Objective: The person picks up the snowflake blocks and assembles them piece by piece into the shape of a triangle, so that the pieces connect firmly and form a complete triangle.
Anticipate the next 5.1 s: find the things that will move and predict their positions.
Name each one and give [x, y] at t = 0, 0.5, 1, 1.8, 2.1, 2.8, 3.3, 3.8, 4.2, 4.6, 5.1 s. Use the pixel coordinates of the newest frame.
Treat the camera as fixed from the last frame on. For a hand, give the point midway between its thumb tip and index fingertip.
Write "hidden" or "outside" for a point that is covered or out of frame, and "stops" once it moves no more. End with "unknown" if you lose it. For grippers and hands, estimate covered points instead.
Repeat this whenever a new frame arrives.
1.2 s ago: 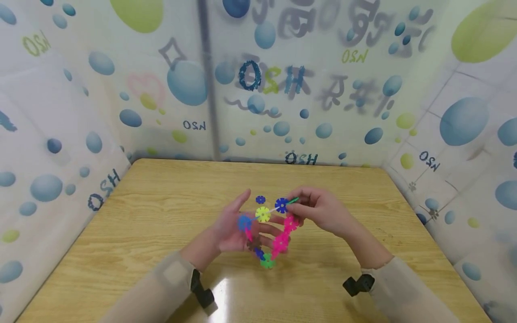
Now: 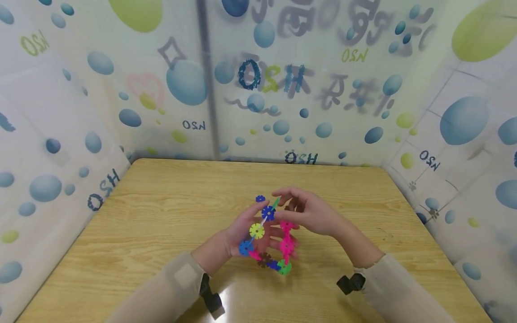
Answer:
multicolored snowflake block triangle frame: [269, 240] [265, 240] [246, 231] [249, 232] [256, 237] [267, 241] [267, 242] [269, 242] [270, 243] stops
dark blue snowflake block: [260, 198] [260, 198] [260, 198] [267, 202] [282, 194] [278, 194] stops
left hand: [276, 213] [272, 211] [253, 204] [257, 208] [265, 210] [277, 216] stops
right hand: [271, 207] [273, 209] [264, 195] [264, 203] [276, 192] stops

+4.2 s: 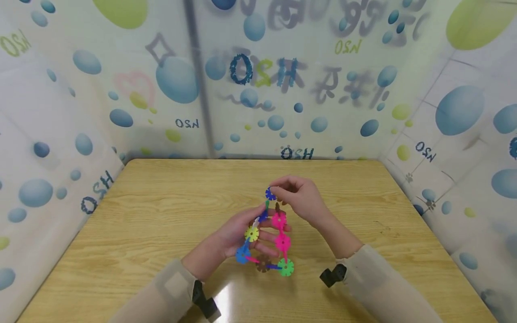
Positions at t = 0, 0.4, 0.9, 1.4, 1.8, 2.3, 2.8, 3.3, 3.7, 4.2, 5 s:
multicolored snowflake block triangle frame: [266, 241] [266, 242] [268, 242] [268, 242] [268, 242] [268, 242] [268, 243] [268, 244] [270, 243] [269, 240] [269, 223]
dark blue snowflake block: [271, 194] [272, 196] [272, 196] [271, 196] [273, 191] [268, 195] [270, 195] [270, 198] [269, 198] [267, 195] [262, 184]
left hand: [273, 209] [273, 209] [271, 210] [272, 209] [272, 209] [270, 210] [271, 210] [271, 211] [271, 211] [272, 207] [266, 195]
right hand: [266, 189] [267, 190] [267, 191] [267, 191] [267, 188] [263, 190] [265, 190] [265, 193] [264, 193] [268, 188] [273, 201]

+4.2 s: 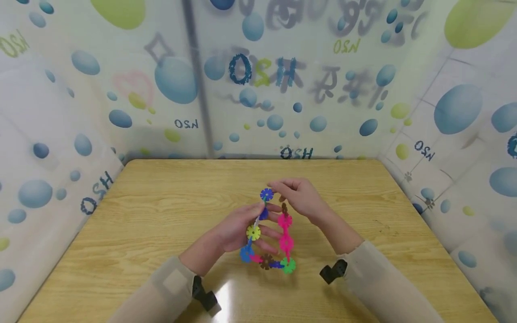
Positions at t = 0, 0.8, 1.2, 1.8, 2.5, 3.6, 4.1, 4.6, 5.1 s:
multicolored snowflake block triangle frame: [269, 240] [269, 223] [270, 221] [274, 220] [274, 220] [274, 225] [272, 229] [277, 231] [274, 227]
dark blue snowflake block: [267, 195] [261, 184] [260, 183] [266, 186] [267, 185] [266, 187] [267, 191] stops
left hand: [271, 207] [265, 195] [265, 197] [269, 198] [262, 182] stops
right hand: [267, 187] [272, 201] stops

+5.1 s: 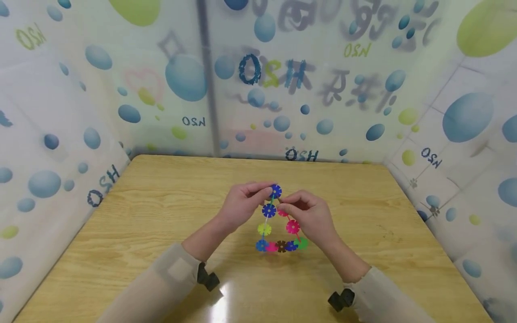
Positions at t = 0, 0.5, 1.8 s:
multicolored snowflake block triangle frame: [279, 227] [286, 214] [277, 205]
dark blue snowflake block: [275, 191] [287, 179] [278, 175]
left hand: [268, 186] [273, 215] [258, 201]
right hand: [276, 204] [287, 191] [287, 206]

